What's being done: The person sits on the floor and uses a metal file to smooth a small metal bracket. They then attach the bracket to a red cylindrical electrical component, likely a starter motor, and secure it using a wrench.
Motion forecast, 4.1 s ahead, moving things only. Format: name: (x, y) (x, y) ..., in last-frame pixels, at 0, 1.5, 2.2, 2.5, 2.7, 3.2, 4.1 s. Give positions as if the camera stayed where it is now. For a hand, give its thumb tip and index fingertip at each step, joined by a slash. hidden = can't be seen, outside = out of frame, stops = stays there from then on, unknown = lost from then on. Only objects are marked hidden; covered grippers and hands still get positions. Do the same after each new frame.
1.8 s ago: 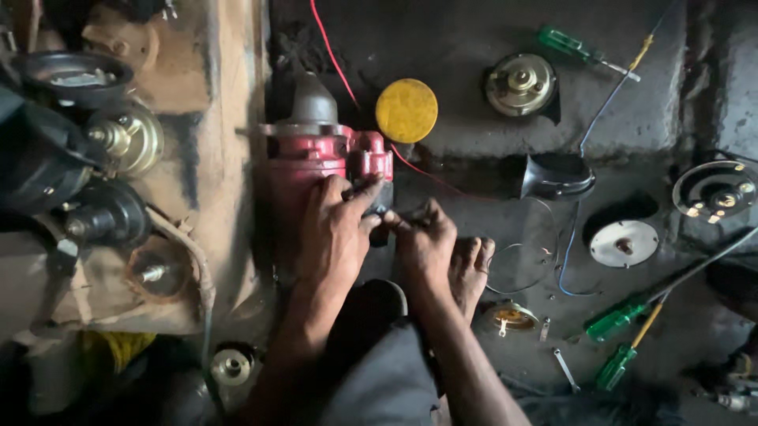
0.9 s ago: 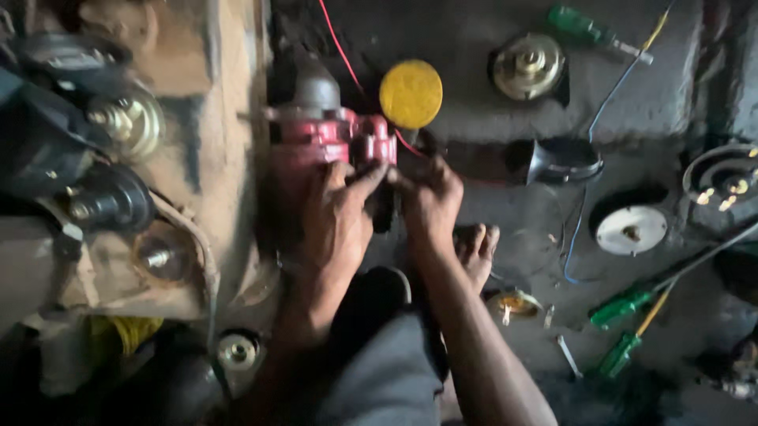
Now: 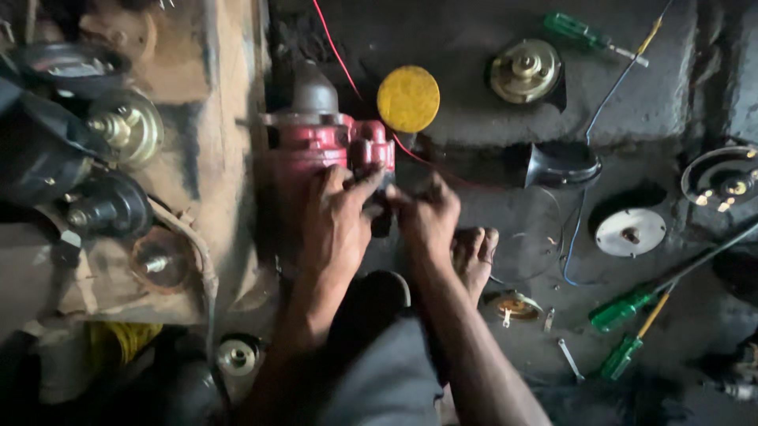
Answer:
left hand: (365, 207)/(383, 166) (372, 212)/(381, 170) (370, 213)/(381, 172) (371, 210)/(382, 169) (367, 210)/(383, 166) (369, 212)/(381, 169) (378, 216)/(375, 169)
right hand: (388, 190)/(407, 198) (387, 190)/(403, 191) (384, 190)/(414, 199) (382, 189)/(407, 197) (385, 189)/(406, 193) (385, 192)/(402, 192) (480, 248)/(473, 230)

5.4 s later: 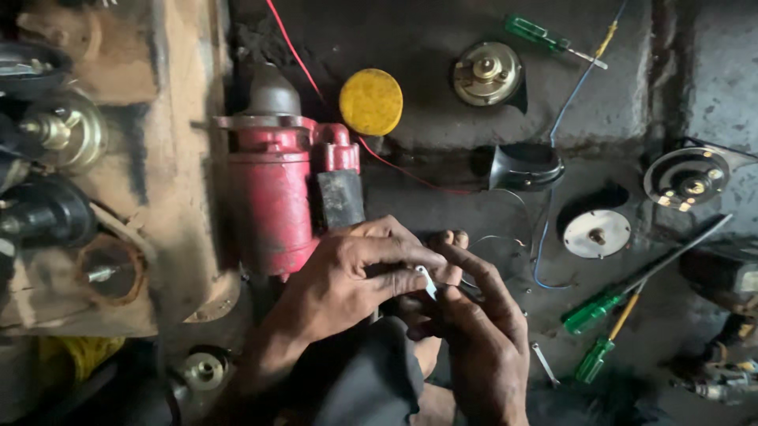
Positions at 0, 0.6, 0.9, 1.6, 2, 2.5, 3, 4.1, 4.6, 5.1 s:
small metal bracket: (426, 282) (412, 245) (423, 225) (459, 234) (453, 241) (361, 205) (354, 203) (351, 188) (354, 215) (356, 196)
dark sandpaper piece: (341, 200) (341, 200) (341, 200) (335, 217) (346, 209) stops
left hand: (430, 285)/(443, 261) (394, 258)/(396, 248) (388, 257)/(384, 245) (358, 225)/(364, 184) (349, 226)/(340, 171) (344, 221)/(333, 164) (344, 224)/(335, 166) (342, 220)/(338, 165) (342, 222)/(335, 171) (339, 221)/(335, 165)
right hand: (456, 293)/(446, 252) (434, 246)/(417, 235) (422, 234)/(400, 231) (460, 241)/(441, 246) (457, 251)/(441, 243) (366, 206)/(371, 205) (360, 205)/(375, 202) (354, 197)/(366, 191) (352, 199)/(370, 198) (353, 199)/(367, 190)

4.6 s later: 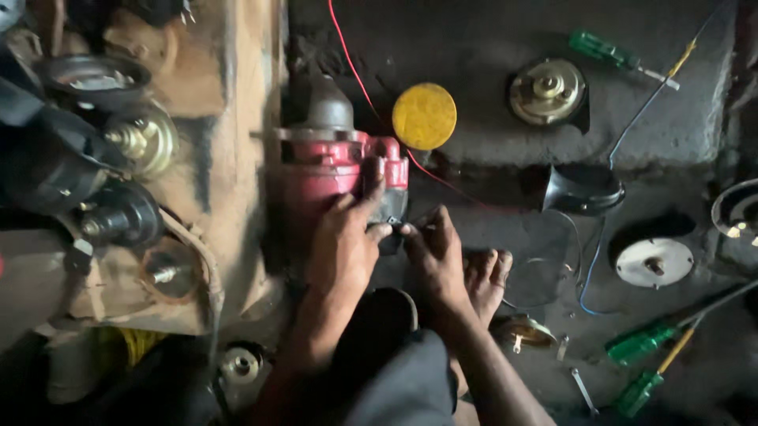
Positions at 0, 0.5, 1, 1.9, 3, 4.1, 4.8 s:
small metal bracket: (397, 224) (400, 204) (398, 201) (403, 227) (403, 230) (403, 234) (400, 238)
right hand: (395, 207)/(413, 207) (397, 207)/(411, 200) (397, 207)/(420, 211) (404, 207)/(424, 211) (404, 211)/(423, 215) (406, 210)/(425, 217) (402, 216)/(418, 221)

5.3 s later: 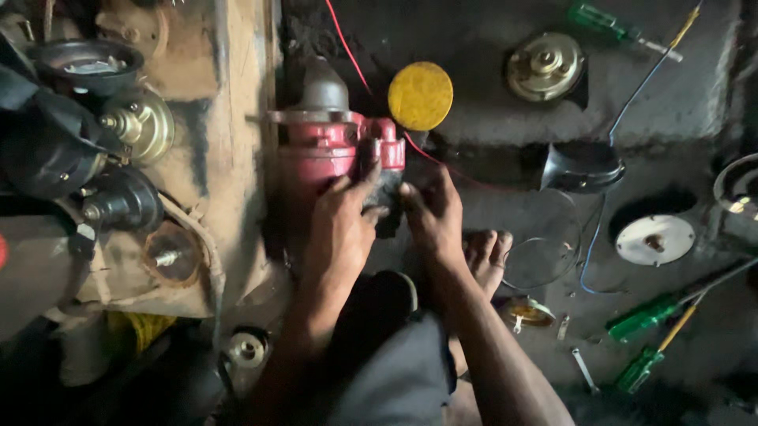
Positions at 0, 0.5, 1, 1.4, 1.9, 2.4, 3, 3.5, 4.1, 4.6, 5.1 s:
small metal bracket: (399, 187) (398, 191) (400, 213) (401, 202) (394, 176) (397, 219) (394, 183) (398, 216) (397, 192) (400, 211) (394, 177)

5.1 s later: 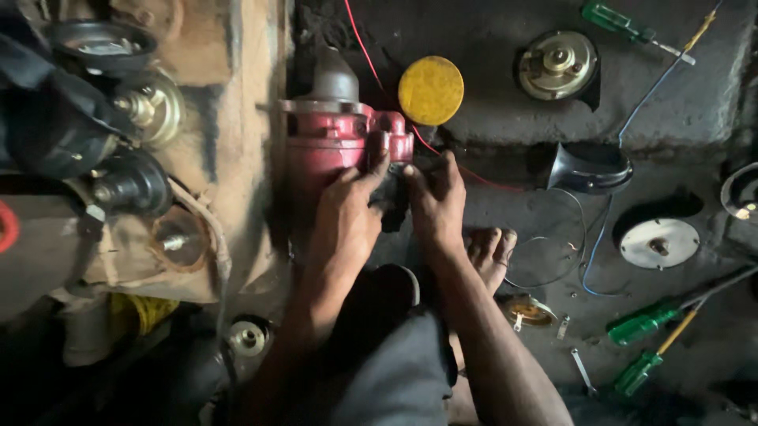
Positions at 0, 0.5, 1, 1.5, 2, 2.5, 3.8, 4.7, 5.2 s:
small metal bracket: (402, 169) (402, 207) (403, 182) (403, 185) (410, 186) (459, 247) (420, 200) (391, 199) (392, 205)
right hand: (404, 180)/(420, 188) (405, 183)/(423, 190) (401, 182)/(420, 189) (406, 183)/(417, 183) (422, 180)/(431, 188) (483, 253)/(494, 246) (430, 199)/(428, 197) (402, 197)/(418, 194) (399, 203)/(420, 195)

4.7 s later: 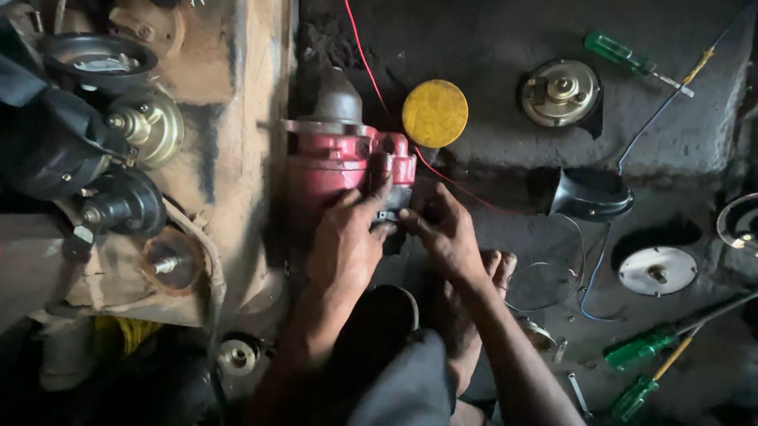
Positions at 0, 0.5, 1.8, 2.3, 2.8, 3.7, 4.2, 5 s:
small metal bracket: (390, 217) (391, 222) (406, 205) (398, 221) (405, 203) (397, 224) (399, 204) (478, 264)
left hand: (390, 228)/(389, 175) (394, 229)/(392, 171) (387, 229)/(388, 175) (387, 230)/(389, 174) (378, 229)/(389, 173) (383, 230)/(389, 177) (367, 229)/(387, 178) (392, 240)/(396, 187)
right hand: (401, 214)/(418, 212) (398, 220)/(420, 213) (399, 208)/(421, 203) (393, 209)/(422, 205) (403, 204)/(418, 204) (405, 215)/(420, 207) (402, 210)/(416, 209) (488, 270)/(506, 273)

